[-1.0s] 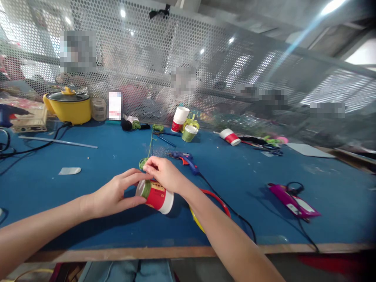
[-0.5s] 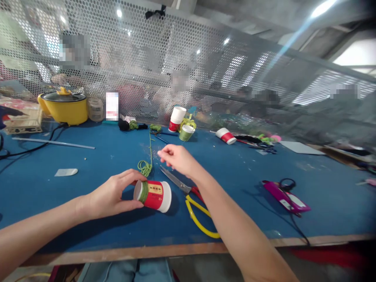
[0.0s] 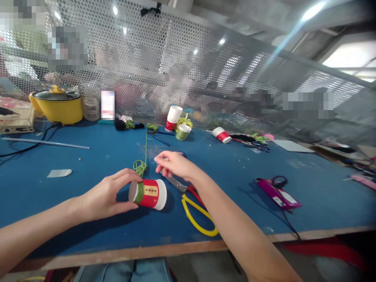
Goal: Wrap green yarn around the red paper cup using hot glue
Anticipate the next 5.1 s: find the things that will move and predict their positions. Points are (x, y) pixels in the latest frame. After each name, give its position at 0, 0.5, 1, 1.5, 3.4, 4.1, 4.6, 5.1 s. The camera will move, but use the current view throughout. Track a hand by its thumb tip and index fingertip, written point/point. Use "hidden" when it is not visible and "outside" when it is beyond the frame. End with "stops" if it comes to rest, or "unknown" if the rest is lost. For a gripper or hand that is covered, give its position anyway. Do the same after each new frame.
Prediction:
loose green yarn strand: (140, 166) (140, 166) (140, 152) (149, 145) (162, 153) (150, 126) (140, 139) (143, 140)
right hand: (156, 160)/(154, 163) (149, 144)/(142, 144) (148, 134)/(146, 137) (155, 124)/(151, 124) (222, 109)/(217, 106) (149, 112)/(148, 113) (155, 105)/(159, 115) (144, 118)/(138, 119)

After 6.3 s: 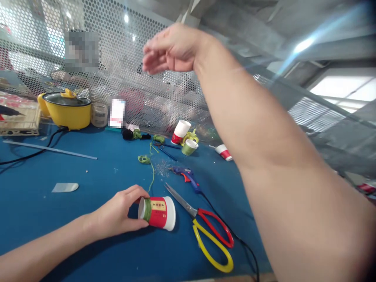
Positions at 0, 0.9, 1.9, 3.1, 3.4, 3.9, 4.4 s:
red paper cup with green yarn band: (157, 212) (157, 211) (153, 201) (154, 204) stops
blue hot glue gun: (187, 175) (187, 174) (188, 188) (185, 202) (186, 201) (188, 202) (188, 205)
left hand: (145, 220)/(151, 201) (144, 218)/(148, 200) (141, 210)/(145, 192) (143, 208)/(147, 191) (142, 209)/(149, 196) (140, 208)/(150, 198) (141, 208)/(148, 194)
right hand: (155, 30)/(151, 38) (188, 181)/(193, 180) (183, 200)/(179, 201) (176, 211)/(182, 215) (177, 209)/(178, 211) (178, 209)/(178, 212) (177, 213)/(180, 216)

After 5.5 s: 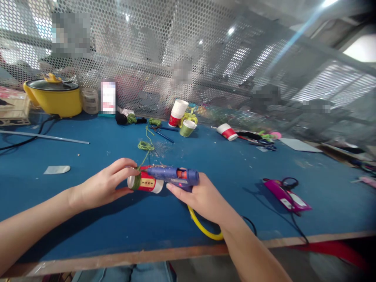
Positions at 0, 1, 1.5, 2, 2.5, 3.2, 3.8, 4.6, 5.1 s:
red paper cup with green yarn band: (146, 183) (145, 177) (144, 174) (145, 176) (148, 185) (149, 183) (149, 186) stops
blue hot glue gun: (177, 175) (181, 172) (193, 148) (188, 155) (191, 160) stops
left hand: (131, 185)/(139, 175) (134, 183)/(137, 168) (132, 181)/(135, 168) (132, 182)/(137, 171) (131, 188)/(143, 181) (134, 190)/(142, 172) (136, 192)/(144, 174) (139, 189)/(143, 170) (137, 194)/(142, 176)
right hand: (168, 184)/(168, 185) (171, 181)/(172, 186) (188, 154)/(192, 159) (186, 152)/(195, 161) (135, 164)/(142, 176) (146, 160)/(151, 164) (147, 154)/(151, 160) (142, 162)/(146, 167) (142, 165)/(147, 170)

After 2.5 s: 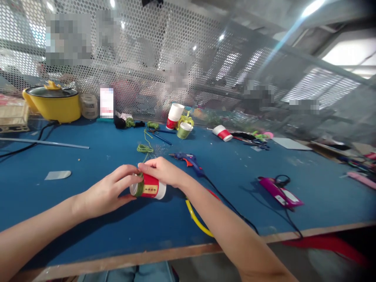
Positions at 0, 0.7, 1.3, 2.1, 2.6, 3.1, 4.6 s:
left hand: (132, 190)/(143, 183) (135, 192)/(142, 175) (137, 194)/(144, 176) (140, 191)/(143, 173) (138, 196)/(142, 178) (137, 196)/(144, 181) (135, 192)/(144, 179)
right hand: (135, 167)/(142, 178) (146, 162)/(151, 167) (146, 157)/(150, 162) (142, 164)/(146, 170) (142, 167)/(147, 172) (142, 166)/(147, 172) (189, 166)/(190, 163)

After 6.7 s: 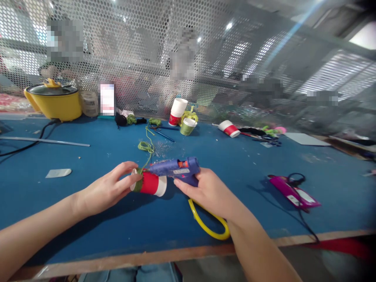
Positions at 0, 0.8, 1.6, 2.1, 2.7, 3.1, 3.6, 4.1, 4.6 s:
blue hot glue gun: (178, 168) (179, 173) (177, 167) (189, 149) (187, 153) (190, 156) stops
left hand: (129, 183)/(141, 179) (129, 182)/(140, 177) (128, 183)/(142, 183) (129, 181)/(139, 175) (129, 184)/(140, 178) (131, 186)/(143, 184) (131, 185)/(143, 180) (138, 191)/(143, 174) (140, 193)/(143, 176)
right hand: (176, 179)/(179, 185) (176, 184)/(176, 189) (175, 178)/(173, 180) (185, 157)/(189, 160) (189, 150)/(195, 156) (139, 164)/(150, 180) (149, 153)/(151, 161) (149, 154)/(152, 162) (150, 153)/(155, 162)

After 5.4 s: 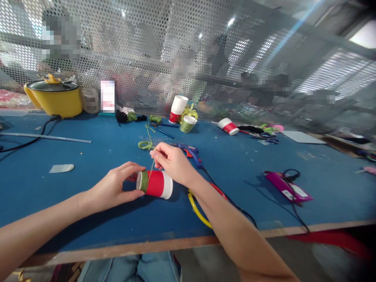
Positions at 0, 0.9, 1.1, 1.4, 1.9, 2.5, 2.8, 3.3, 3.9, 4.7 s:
red paper cup with green yarn band: (155, 183) (156, 187) (157, 188) (156, 190) (155, 191) (151, 180) (150, 175) (149, 177) stops
blue hot glue gun: (192, 153) (192, 153) (192, 153) (192, 153) (192, 153) (188, 150) (192, 141) (181, 167) (178, 172) (179, 170)
left hand: (142, 190)/(147, 171) (142, 192)/(149, 173) (141, 193)/(150, 173) (139, 194)/(152, 175) (138, 195)/(150, 177) (135, 185)/(145, 169) (133, 178)/(145, 166) stops
right hand: (151, 151)/(156, 159) (144, 158)/(150, 165) (143, 161)/(148, 167) (142, 164)/(149, 170) (144, 159)/(150, 165) (192, 159)/(193, 156) (187, 152)/(188, 153) (176, 177)/(173, 176) (174, 181)/(177, 184) (175, 179)/(173, 179)

